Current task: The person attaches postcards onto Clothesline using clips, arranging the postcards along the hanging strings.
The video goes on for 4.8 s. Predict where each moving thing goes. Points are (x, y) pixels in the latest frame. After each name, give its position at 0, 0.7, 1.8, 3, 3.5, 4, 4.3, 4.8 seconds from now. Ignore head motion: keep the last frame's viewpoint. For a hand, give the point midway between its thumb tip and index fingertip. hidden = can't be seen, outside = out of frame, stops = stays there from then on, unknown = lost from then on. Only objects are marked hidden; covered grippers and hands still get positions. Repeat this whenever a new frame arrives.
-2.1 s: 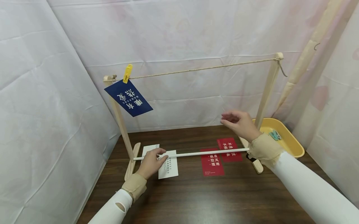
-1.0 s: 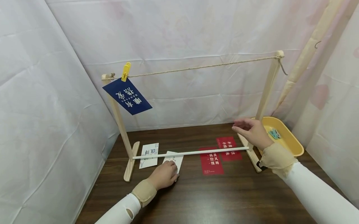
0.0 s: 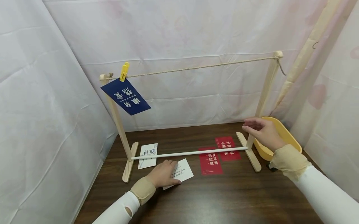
left hand: (178, 174) (176, 167) (174, 171) stops
right hand: (244, 126) (259, 123) (267, 125) unknown

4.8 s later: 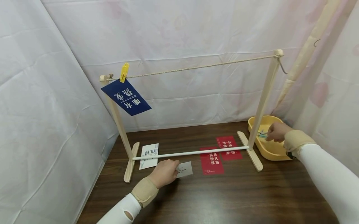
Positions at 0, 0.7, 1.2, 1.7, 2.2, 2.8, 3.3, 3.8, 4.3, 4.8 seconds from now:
white postcard with small green text: (178, 170) (178, 162) (174, 149) (175, 144) (172, 137) (171, 132) (169, 127) (167, 122) (166, 118) (164, 112)
light blue clothespin: (264, 134) (268, 133) (267, 131) (269, 130) (272, 126) (272, 122) (272, 120) (270, 118) (267, 116) (258, 114)
left hand: (176, 173) (174, 162) (171, 149) (171, 145) (168, 138) (167, 133) (165, 129) (163, 124) (162, 118) (159, 113)
right hand: (269, 140) (271, 135) (271, 131) (270, 129) (271, 127) (271, 125) (271, 121) (271, 119) (268, 117) (259, 114)

